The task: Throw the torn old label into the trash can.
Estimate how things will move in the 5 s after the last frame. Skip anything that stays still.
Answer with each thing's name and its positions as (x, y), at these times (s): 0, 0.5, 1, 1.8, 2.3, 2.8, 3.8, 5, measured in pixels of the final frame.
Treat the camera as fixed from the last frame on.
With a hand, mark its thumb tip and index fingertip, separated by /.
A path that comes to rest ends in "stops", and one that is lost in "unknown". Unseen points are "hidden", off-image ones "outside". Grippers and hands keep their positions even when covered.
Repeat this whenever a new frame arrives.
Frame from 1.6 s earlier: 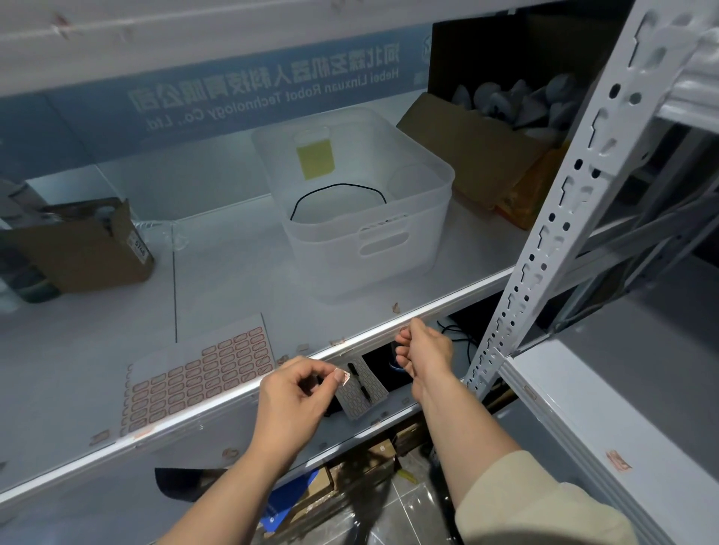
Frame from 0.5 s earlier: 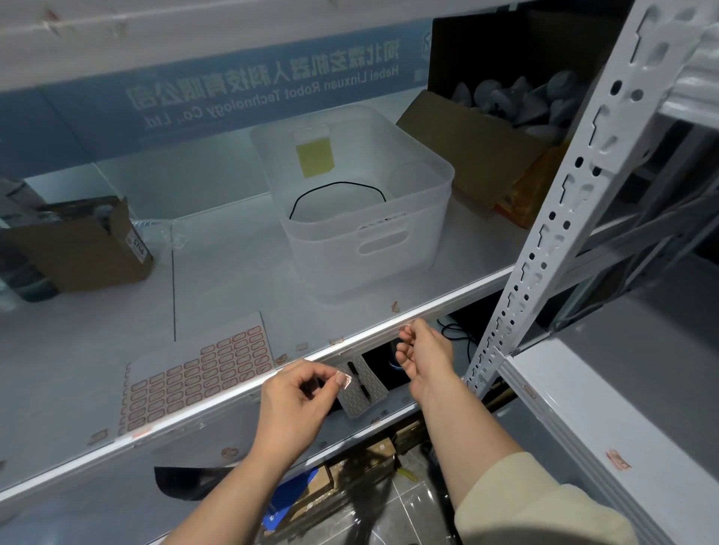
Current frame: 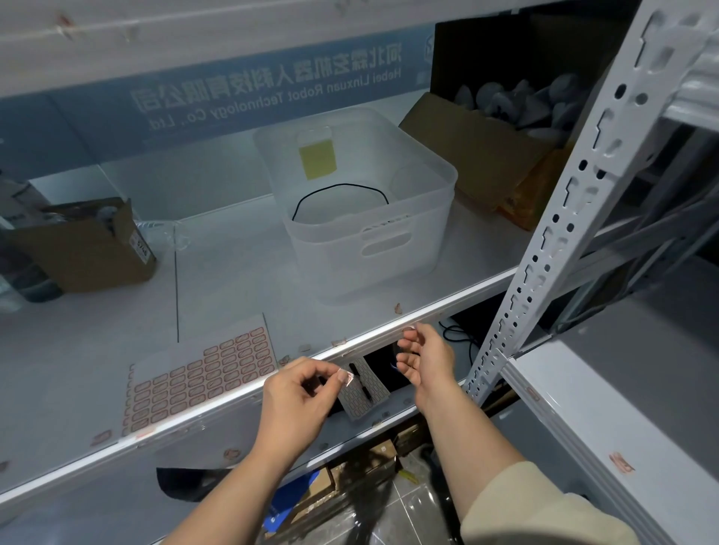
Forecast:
torn old label scraps: (348, 378) (348, 376) (342, 375) (265, 396) (188, 428) (153, 446) (177, 471) hidden
small old label: (412, 327) (407, 330) (404, 345) (257, 401) hidden hidden hidden hidden
left hand: (343, 374)/(344, 376) (343, 373)/(344, 375) (336, 373)/(338, 373) (261, 405)/(259, 393) (185, 424)/(179, 421) (148, 444)/(134, 448) (175, 476)/(167, 482) (208, 458)/(208, 464)
right hand: (416, 327)/(402, 335) (409, 336)/(399, 336) (410, 350)/(401, 351) (276, 394)/(266, 411) (188, 421)/(196, 417) (160, 438)/(158, 440) (205, 439)/(201, 442) (231, 387)/(240, 374)

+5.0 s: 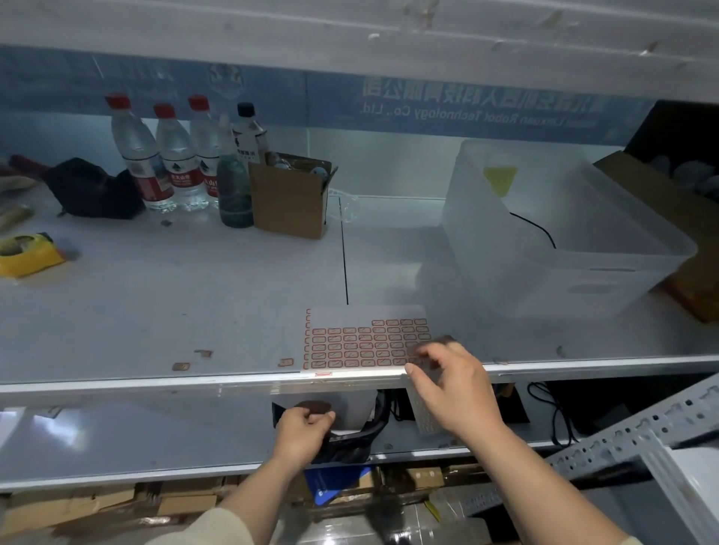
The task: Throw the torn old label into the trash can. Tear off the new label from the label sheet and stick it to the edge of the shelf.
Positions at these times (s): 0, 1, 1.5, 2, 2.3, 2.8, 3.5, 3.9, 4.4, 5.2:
sheet of red-bordered labels: (366, 338) (368, 341) (394, 312) (427, 309) (443, 311) (442, 312) (425, 292) (435, 301) (408, 292) (392, 277)
new red-bordered label: hidden hidden hidden hidden hidden (416, 277) (421, 278) (422, 224) (410, 20) (379, 21)
left hand: (331, 415)/(329, 421) (322, 315)/(313, 340) (379, 323)/(349, 267) (409, 293)/(383, 255) (432, 282)/(422, 257) (415, 275)/(421, 262) (403, 272)/(409, 284) (403, 234)/(409, 237) (402, 19)/(380, 18) (378, 12)/(354, 38)
right hand: (408, 364)/(411, 355) (426, 364)/(422, 350) (452, 336)/(469, 296) (471, 306)/(458, 279) (473, 282)/(442, 264) (469, 279)/(448, 264) (456, 298)/(463, 267) (457, 306)/(460, 272) (440, 297)/(459, 246) (424, 276)/(429, 243)

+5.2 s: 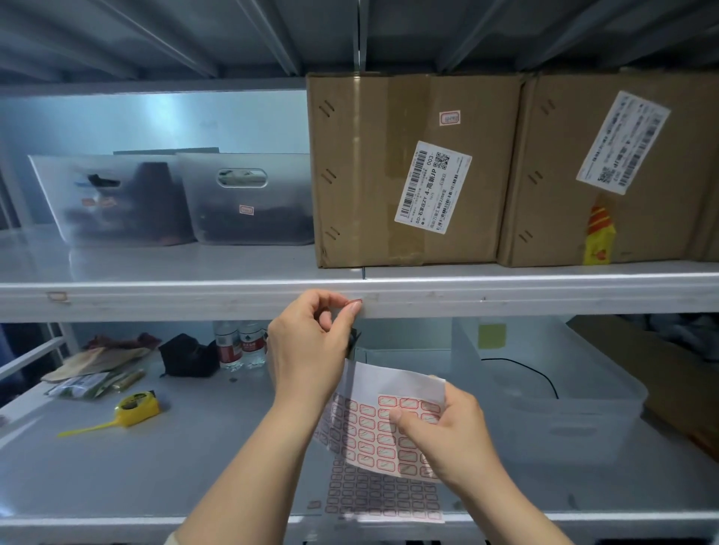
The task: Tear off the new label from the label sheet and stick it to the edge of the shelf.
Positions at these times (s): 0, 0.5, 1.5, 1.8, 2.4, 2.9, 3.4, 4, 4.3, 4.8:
sheet of red-bordered labels: (384, 420) (386, 419) (433, 405) (443, 411) (449, 412) (455, 412) (473, 410) stops
new red-bordered label: hidden hidden (419, 383) (424, 389) (425, 388) (439, 392) (454, 379) (446, 309) (443, 303) (443, 301)
left hand: (354, 299)/(345, 309) (356, 299)/(333, 305) (408, 390)/(406, 374) (415, 390)/(415, 375) (417, 389)/(416, 379) (430, 389)/(431, 392) (445, 379)/(445, 385) (445, 313)/(441, 315) (443, 304)/(437, 309) (444, 299)/(439, 301)
right hand: (393, 418)/(395, 396) (397, 416)/(395, 394) (426, 402)/(424, 382) (432, 404)/(424, 385) (432, 402)/(426, 383) (443, 404)/(439, 391) (465, 401)/(468, 384) (476, 410)/(478, 393) (477, 409)/(475, 385) (477, 406)/(475, 384)

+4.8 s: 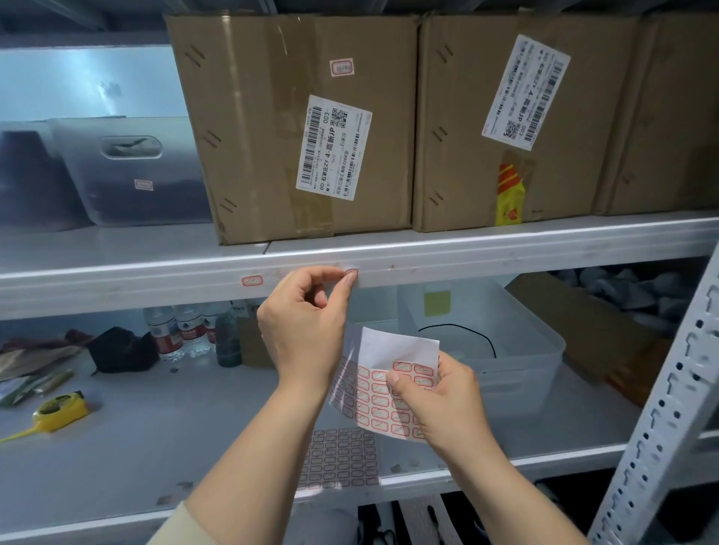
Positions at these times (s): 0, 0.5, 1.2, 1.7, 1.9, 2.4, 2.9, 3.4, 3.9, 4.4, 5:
sheet of red-bordered labels: (388, 382) (388, 382) (427, 374) (427, 373) (427, 374) (428, 370) (437, 367) (460, 363) (457, 366) (467, 359) (470, 360)
new red-bordered label: (401, 366) (400, 365) (428, 356) (422, 351) (419, 350) (419, 353) (430, 351) (452, 346) (452, 277) (457, 266) (454, 263)
new red-bordered label: (422, 370) (422, 370) (451, 361) (446, 354) (442, 354) (441, 359) (451, 353) (474, 351) (486, 351) (493, 346) (493, 345)
left hand: (350, 270)/(345, 273) (350, 269)/(336, 273) (404, 353)/(404, 343) (407, 351)/(404, 337) (409, 351)/(405, 337) (406, 354)/(406, 345) (419, 349)/(419, 351) (442, 347)/(441, 354) (452, 282)/(445, 284) (460, 269)/(453, 269) (457, 258)/(449, 268)
right hand: (390, 377)/(389, 354) (389, 377)/(389, 363) (416, 364)/(416, 348) (429, 357)/(407, 355) (426, 358)/(404, 354) (421, 364)/(413, 350) (435, 362)/(431, 345) (461, 360)/(458, 351) (471, 362)/(470, 355) (479, 357)/(478, 345) (479, 356)/(479, 344)

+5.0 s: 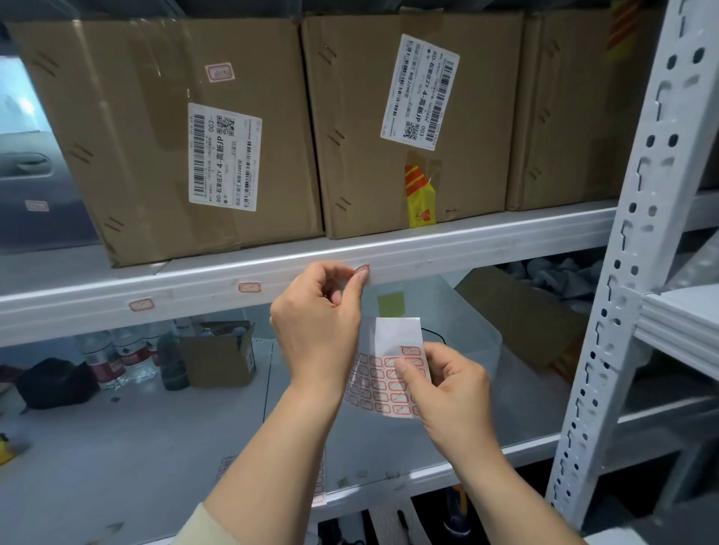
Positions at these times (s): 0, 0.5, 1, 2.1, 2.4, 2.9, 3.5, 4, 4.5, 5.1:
sheet of red-bordered labels: (389, 367) (389, 366) (399, 367) (405, 371) (399, 368) (396, 366) (404, 357) (432, 363) (454, 359) (464, 354)
new red-bordered label: (411, 351) (411, 350) (419, 349) (411, 347) (407, 344) (402, 341) (410, 348) (442, 311) (475, 266) (469, 250)
left hand: (362, 265)/(355, 276) (362, 267)/(345, 283) (370, 293)/(361, 302) (396, 348)/(397, 343) (400, 343)/(396, 342) (390, 343)/(387, 335) (394, 342)/(400, 347) (443, 313)/(433, 316) (478, 262)/(467, 267) (473, 248)/(460, 253)
right hand: (399, 363)/(396, 351) (400, 363)/(397, 352) (407, 361)/(404, 349) (413, 354)/(397, 344) (409, 351)/(388, 351) (405, 350)/(390, 337) (414, 358)/(401, 351) (440, 355)/(428, 359) (466, 345)/(468, 370) (465, 342)/(467, 361)

